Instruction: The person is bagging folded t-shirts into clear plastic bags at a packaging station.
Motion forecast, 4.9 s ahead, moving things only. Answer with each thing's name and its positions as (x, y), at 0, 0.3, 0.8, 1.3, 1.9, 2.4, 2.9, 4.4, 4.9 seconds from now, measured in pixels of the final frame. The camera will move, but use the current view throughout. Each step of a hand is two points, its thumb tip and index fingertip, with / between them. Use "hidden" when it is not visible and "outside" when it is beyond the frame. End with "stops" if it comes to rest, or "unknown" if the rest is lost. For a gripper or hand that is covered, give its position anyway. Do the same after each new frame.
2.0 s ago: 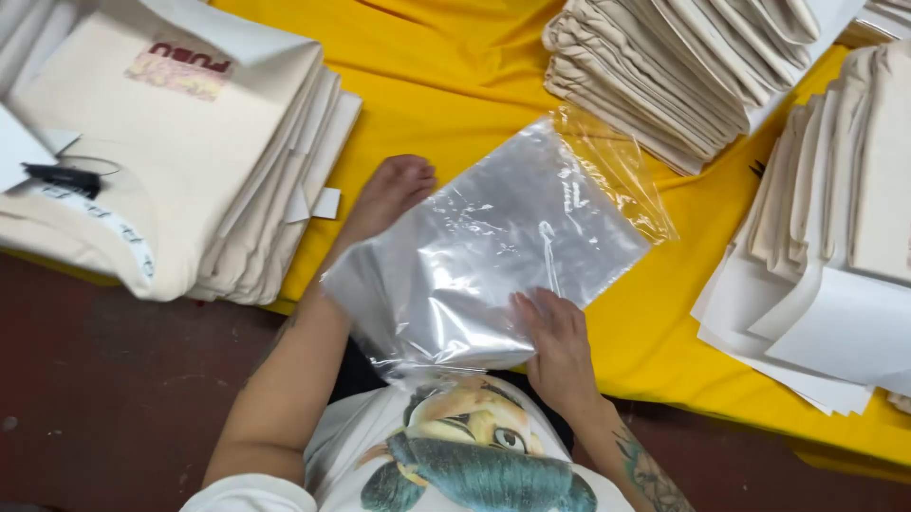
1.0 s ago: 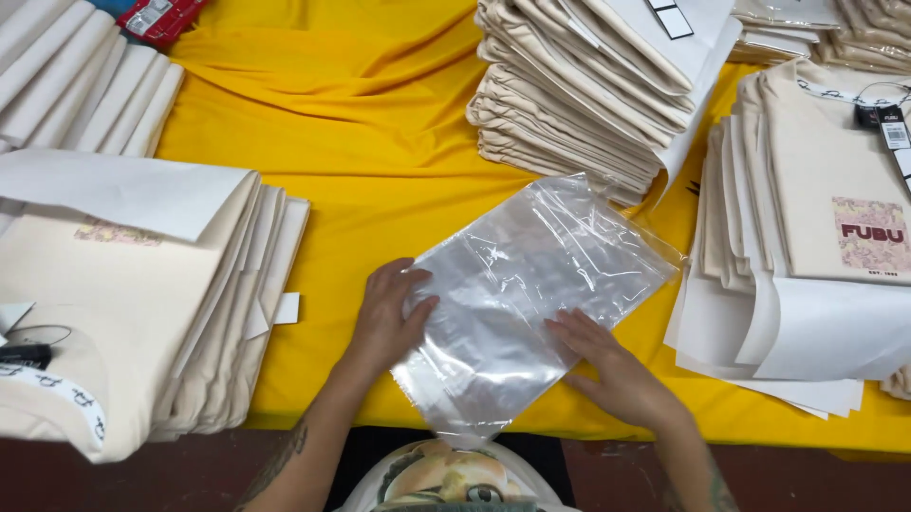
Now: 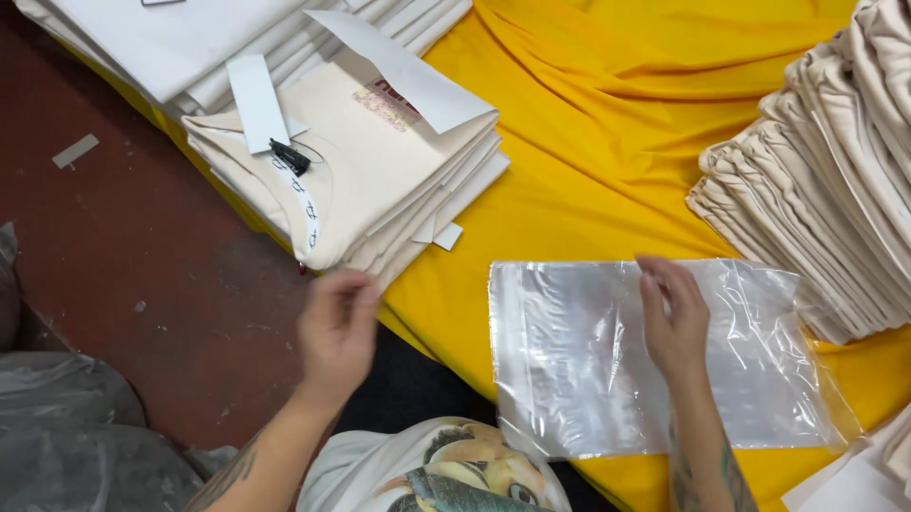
stack of clear plastic bags: (648, 358) (648, 358) (648, 358) (648, 358) (648, 358) (561, 347) (602, 386) hidden (616, 335)
folded cream t-shirt with paper insert and tags: (349, 142) (349, 142) (340, 149) (382, 163) (548, 333) (739, 381) (783, 322) outside outside
left hand: (369, 289)/(366, 278) (276, 256)/(276, 236) (305, 247)/(301, 224) (329, 298)/(311, 254) (516, 284)/(515, 248) (557, 284)/(555, 248) (579, 309)/(583, 276) unknown
right hand: (648, 274)/(642, 258) (528, 90)/(511, 95) (437, 104)/(441, 92) (539, 183)/(546, 136) (641, 387)/(658, 351) (785, 486)/(831, 465) (774, 433)/(814, 426) outside outside

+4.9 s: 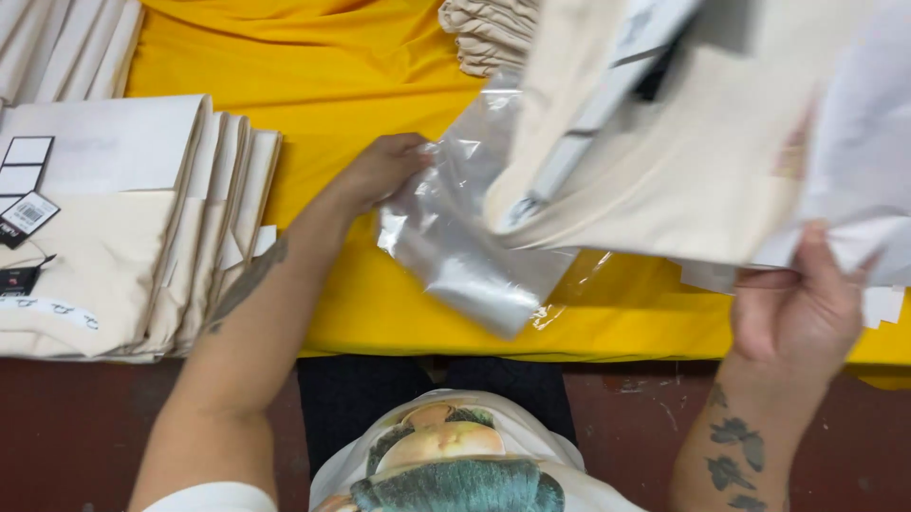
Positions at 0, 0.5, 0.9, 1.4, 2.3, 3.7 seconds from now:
stack of clear plastic bags: (463, 228) (549, 169) (518, 182) (584, 210) (580, 178) (580, 178)
folded cream t-shirt with paper insert and tags: (712, 121) (404, 264) (409, 296) (421, 257) (424, 250) (398, 227)
left hand: (425, 155)/(432, 160) (286, 157)/(357, 169) (364, 263)/(374, 231) (376, 213)/(390, 186) (370, 186)/(367, 153) (344, 159)/(341, 139)
right hand: (796, 233)/(877, 201) (520, 240)/(518, 205) (559, 146)/(586, 123) (641, 134)/(674, 114) (480, 183)/(488, 194) (506, 222)/(517, 201)

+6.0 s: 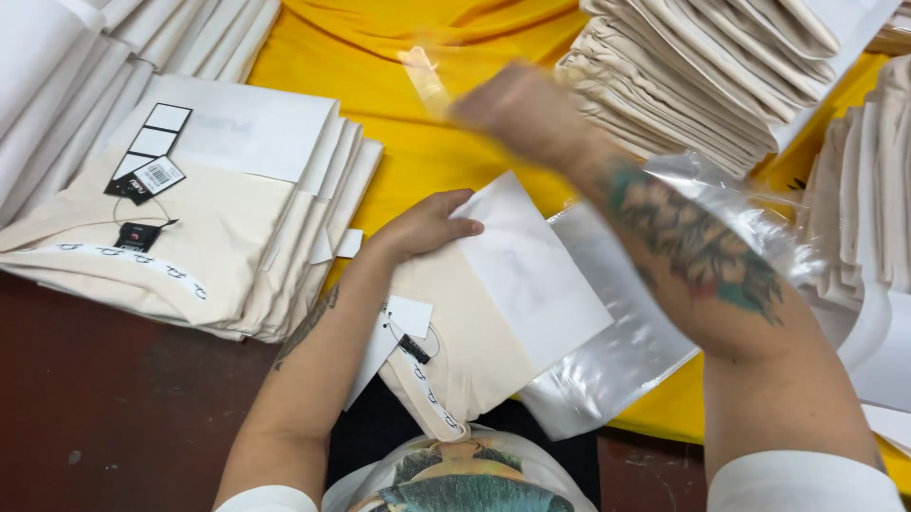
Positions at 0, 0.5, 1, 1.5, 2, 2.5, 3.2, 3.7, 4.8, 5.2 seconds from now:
single clear plastic bag: (434, 85) (479, 102) (490, 107) (515, 130) (515, 126) (459, 114) (448, 105) (475, 98) (461, 106) (498, 131)
left hand: (480, 225)/(473, 193) (476, 219)/(482, 162) (450, 181)/(439, 141) (491, 172)/(494, 140) (488, 178)/(485, 169) (412, 95)/(417, 90) (498, 180)/(481, 165) (521, 172)/(502, 146) (478, 168)/(476, 169) (421, 157)/(427, 140)
right hand: (479, 107)/(457, 116) (497, 142)/(449, 125) (503, 159)/(480, 151) (486, 219)/(459, 204) (505, 214)/(475, 201) (526, 205)/(511, 182) (540, 168)/(527, 138) (559, 158)/(514, 151) (539, 198)/(536, 192) (561, 241)/(548, 226)

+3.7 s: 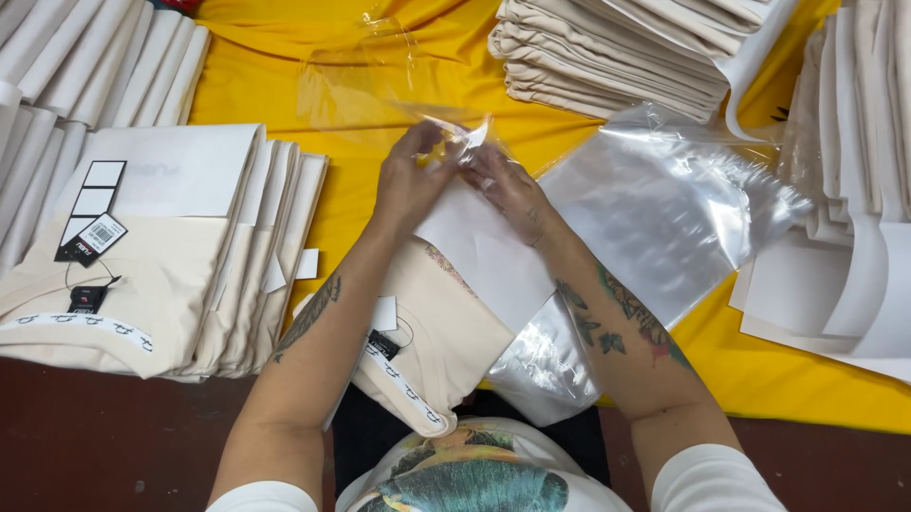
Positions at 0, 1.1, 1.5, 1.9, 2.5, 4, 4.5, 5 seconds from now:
folded cream t-shirt with paper insert and tags: (446, 292) (446, 292) (446, 292) (446, 292) (438, 291) (413, 278) (421, 266) (419, 268)
single clear plastic bag: (391, 92) (393, 100) (430, 120) (431, 114) (434, 119) (419, 120) (409, 112) (407, 119)
left hand: (462, 158)/(439, 134) (429, 160)/(428, 160) (362, 161)/(366, 142) (448, 210)/(453, 176) (420, 166)/(431, 152) (393, 190)/(421, 179) (380, 193)/(395, 167) (415, 202)/(437, 159)
right hand: (484, 140)/(445, 140) (490, 181)/(486, 175) (518, 222)/(504, 209) (501, 209)/(491, 191) (518, 258)/(531, 230) (459, 204)/(491, 149) (488, 186)/(490, 169) (485, 183)/(484, 169)

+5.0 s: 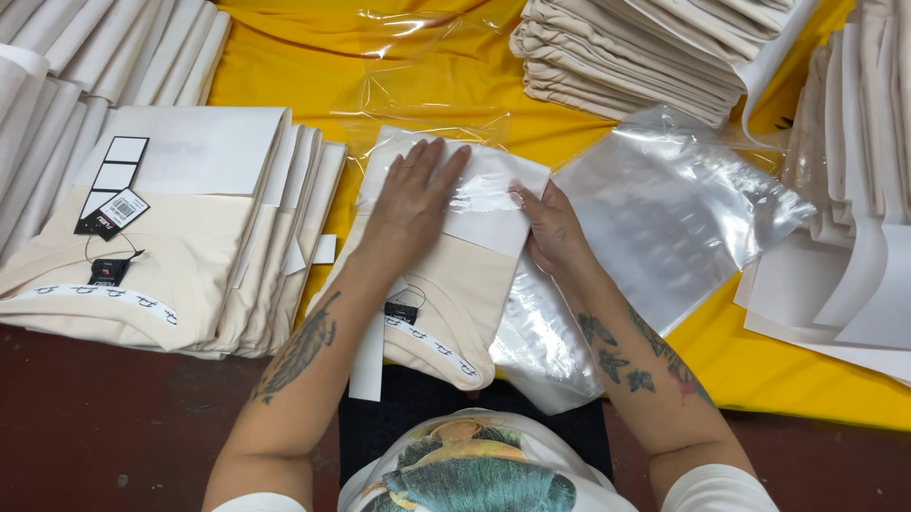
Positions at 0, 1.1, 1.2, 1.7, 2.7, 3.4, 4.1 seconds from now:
folded cream t-shirt with paper insert and tags: (441, 256) (453, 253) (461, 252) (487, 259) (498, 287) (512, 298) (462, 227)
single clear plastic bag: (434, 111) (448, 121) (453, 124) (464, 109) (469, 159) (498, 199) (464, 140)
left hand: (436, 193)/(462, 151) (410, 184)/(426, 157) (407, 175)/(421, 154) (394, 182)/(397, 186) (415, 277)/(421, 279) (410, 337)/(396, 295) (392, 255)/(391, 258)
right hand: (507, 177)/(504, 165) (515, 168)/(516, 153) (522, 168)/(521, 153) (536, 175)/(530, 158) (570, 225)/(569, 227) (595, 305)/(592, 303) (517, 226)/(526, 234)

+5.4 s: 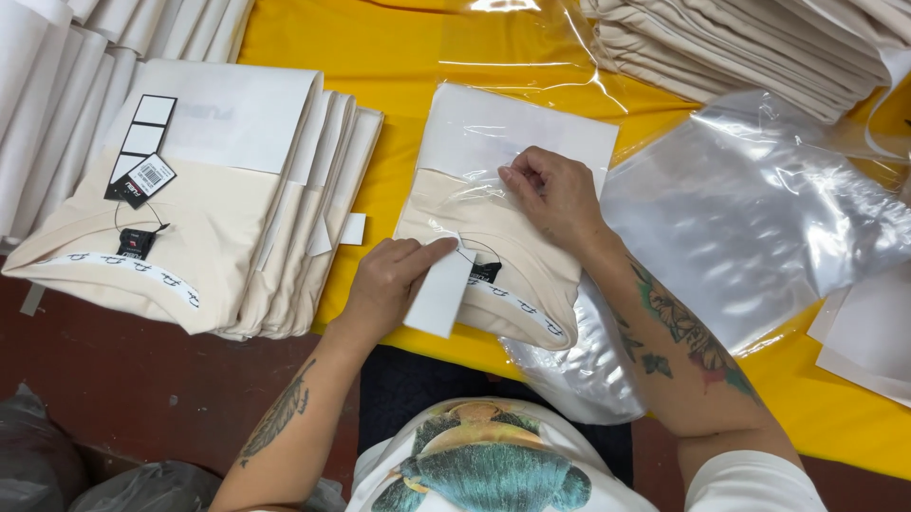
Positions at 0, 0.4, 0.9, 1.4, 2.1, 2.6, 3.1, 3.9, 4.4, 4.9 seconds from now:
left hand: (431, 258)/(451, 241) (413, 278)/(416, 238) (447, 249)/(450, 232) (445, 253)/(459, 232) (496, 270)/(488, 276) (495, 255)/(492, 256) (451, 235)/(446, 220) (500, 255)/(502, 217) (463, 234)/(483, 208) (497, 259)/(505, 222)
right hand: (509, 169)/(515, 180) (510, 167)/(515, 179) (514, 162)/(519, 177) (522, 152)/(526, 177) (513, 156)/(522, 174) (490, 198)/(500, 204) (520, 164)/(521, 175) (519, 165)/(517, 181) stops

